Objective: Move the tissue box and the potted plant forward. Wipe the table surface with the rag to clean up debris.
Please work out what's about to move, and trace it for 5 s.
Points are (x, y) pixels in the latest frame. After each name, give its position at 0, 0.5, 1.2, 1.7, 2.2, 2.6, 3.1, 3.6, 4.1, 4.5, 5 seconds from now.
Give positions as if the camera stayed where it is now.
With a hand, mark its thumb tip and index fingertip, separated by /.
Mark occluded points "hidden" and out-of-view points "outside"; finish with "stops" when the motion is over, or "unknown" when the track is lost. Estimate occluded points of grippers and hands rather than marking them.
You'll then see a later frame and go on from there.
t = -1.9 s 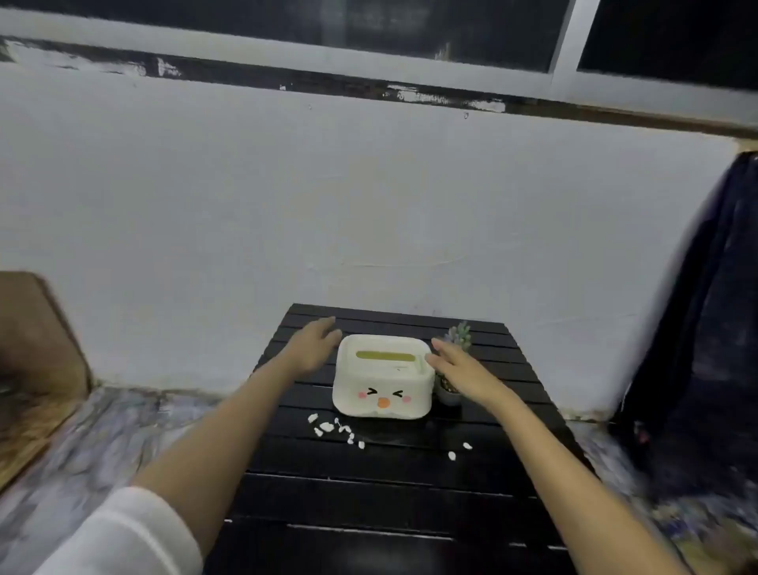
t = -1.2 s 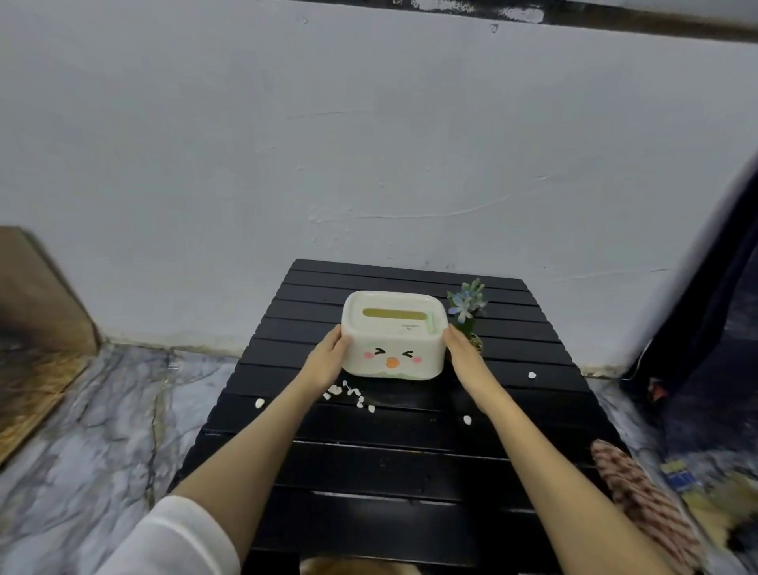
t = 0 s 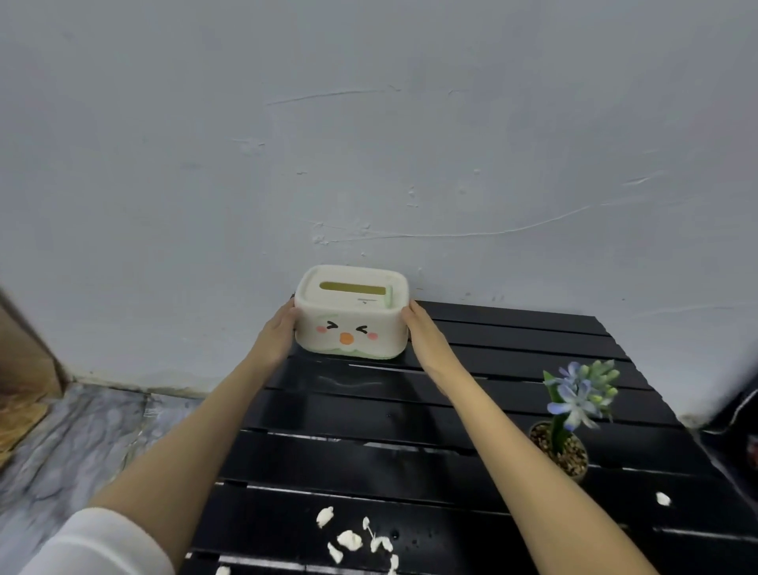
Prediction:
small potted plant with blue flowers: (566, 424) (566, 424) (556, 431) (514, 343) (443, 308) stops
red checkered rag: outside outside outside outside outside outside outside outside (551, 470) (448, 504) (539, 396)
left hand: (298, 305)/(317, 295) (286, 369)/(287, 340) (283, 487)/(295, 441) (284, 478)/(294, 433) (289, 474)/(297, 424) (283, 471)/(295, 426) (180, 536)/(205, 486) outside/(184, 514) outside/(196, 511) outside/(197, 514) (174, 573)/(201, 509)
right hand: (402, 301)/(387, 293) (424, 397)/(440, 346) (529, 477)/(574, 424) (484, 382)/(514, 346) (421, 343)/(449, 316) (536, 394)/(570, 347) outside outside (567, 535)/(550, 489) outside (538, 421)/(533, 408)

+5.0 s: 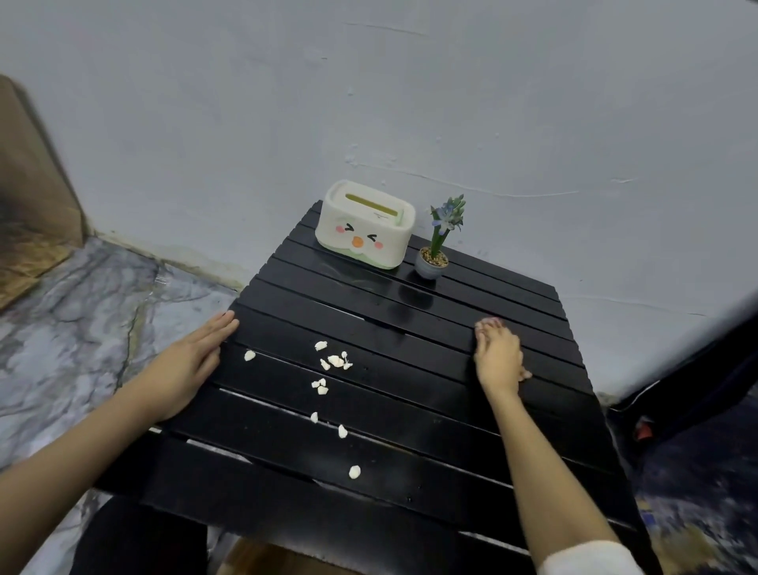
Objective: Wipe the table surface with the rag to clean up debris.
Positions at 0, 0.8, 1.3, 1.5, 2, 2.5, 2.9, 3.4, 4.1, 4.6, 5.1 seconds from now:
red checkered rag: (490, 332) (591, 471) (358, 356) (350, 377) (567, 503) (289, 401) (599, 496) (307, 368) (287, 313) (255, 370) (271, 475)
white debris bits: (330, 371) (330, 371) (330, 371) (330, 371) (330, 371) (265, 389) (263, 390) (263, 390) (263, 390) (262, 398) (288, 500)
left hand: (217, 348)/(238, 317) (217, 346)/(238, 317) (217, 346)/(236, 318) (215, 348)/(236, 320) (216, 348)/(233, 319) (221, 354)/(238, 324) (219, 352)/(239, 325) (223, 348)/(240, 321) (231, 350)/(241, 320) (216, 345)/(235, 318) (234, 357)/(237, 320)
right hand: (483, 330)/(483, 324) (584, 442)/(566, 427) (342, 378)/(340, 352) (361, 364)/(364, 339) (553, 517)/(558, 497) (279, 419)/(279, 390) (591, 510)/(583, 486) (300, 393)/(299, 368) (284, 317)/(272, 304) (271, 369)/(231, 370) (296, 476)/(257, 478)

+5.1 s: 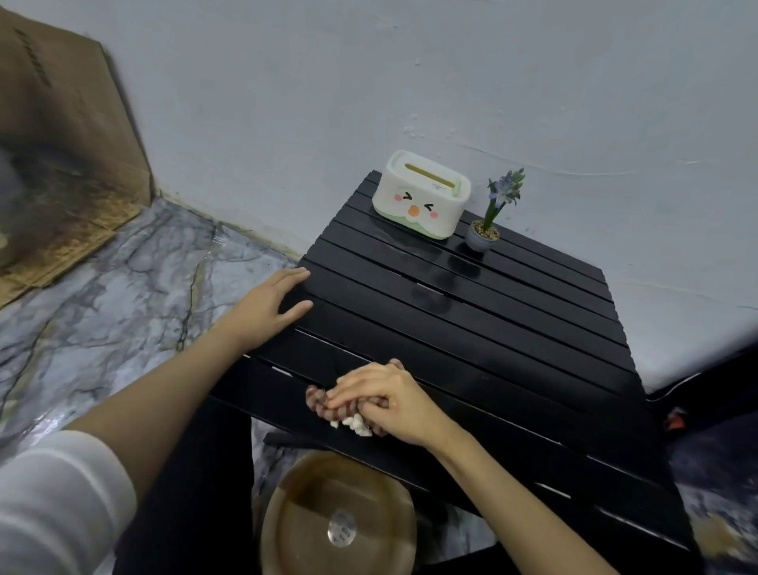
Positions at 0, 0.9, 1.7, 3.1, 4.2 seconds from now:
red checkered rag: (338, 405) (603, 429) (548, 372) (620, 459) (371, 332)
left hand: (310, 301)/(311, 270) (309, 316)/(306, 278) (302, 309)/(305, 278) (297, 309)/(298, 275) (294, 311)/(296, 279)
right hand: (366, 403)/(333, 401) (600, 441)/(604, 427) (550, 361)/(542, 346) (624, 480)/(613, 449) (381, 347)/(373, 345)

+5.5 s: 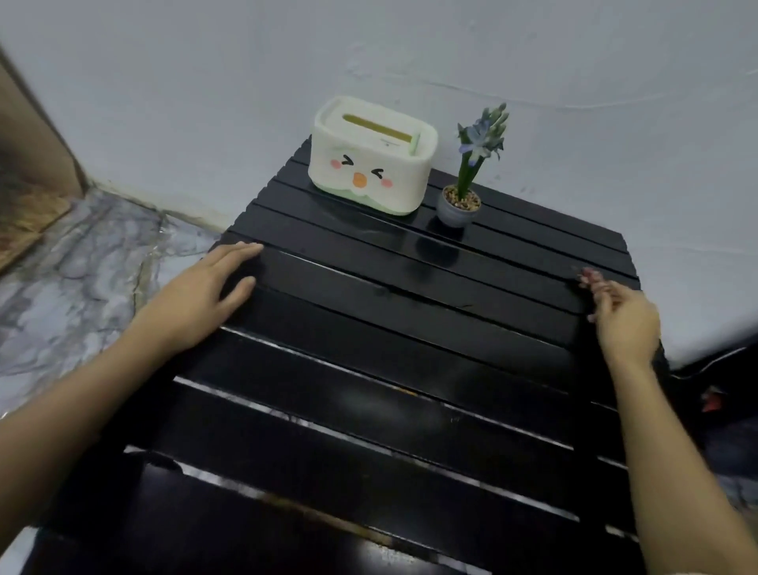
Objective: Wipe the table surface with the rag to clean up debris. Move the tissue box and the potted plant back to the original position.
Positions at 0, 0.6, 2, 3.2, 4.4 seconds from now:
white tissue box with cartoon face: (372, 157) (372, 157) (372, 157) (362, 169) (425, 297)
red checkered rag: (595, 287) (401, 274) outside hidden outside
left hand: (253, 277)/(264, 241) (251, 280)/(262, 246) (188, 405)/(210, 348) (310, 143)/(337, 129) (310, 332)/(324, 289)
right hand: (599, 295)/(595, 293) (409, 285)/(401, 266) outside (409, 161)/(411, 151) (530, 242)/(545, 211)

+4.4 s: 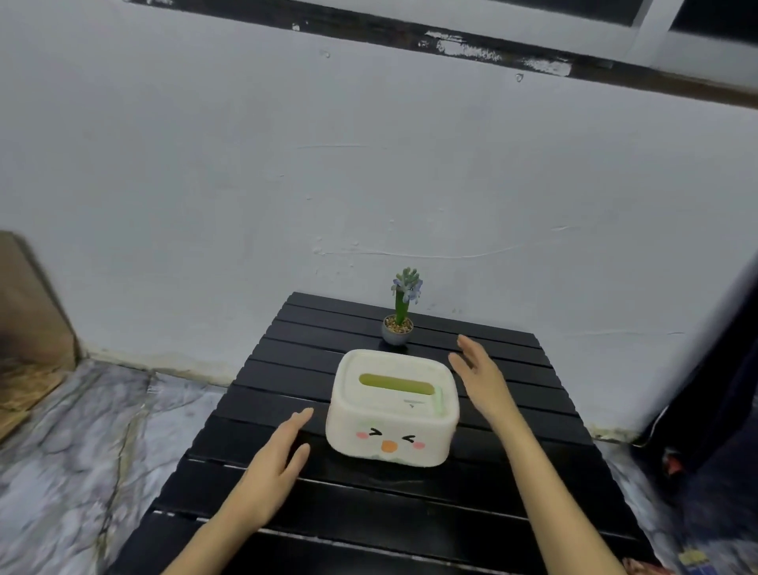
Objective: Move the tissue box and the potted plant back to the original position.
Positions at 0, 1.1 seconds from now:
small potted plant with blue flowers: (402, 312) (437, 320)
right hand: (449, 353)/(456, 331) (417, 343)/(431, 322)

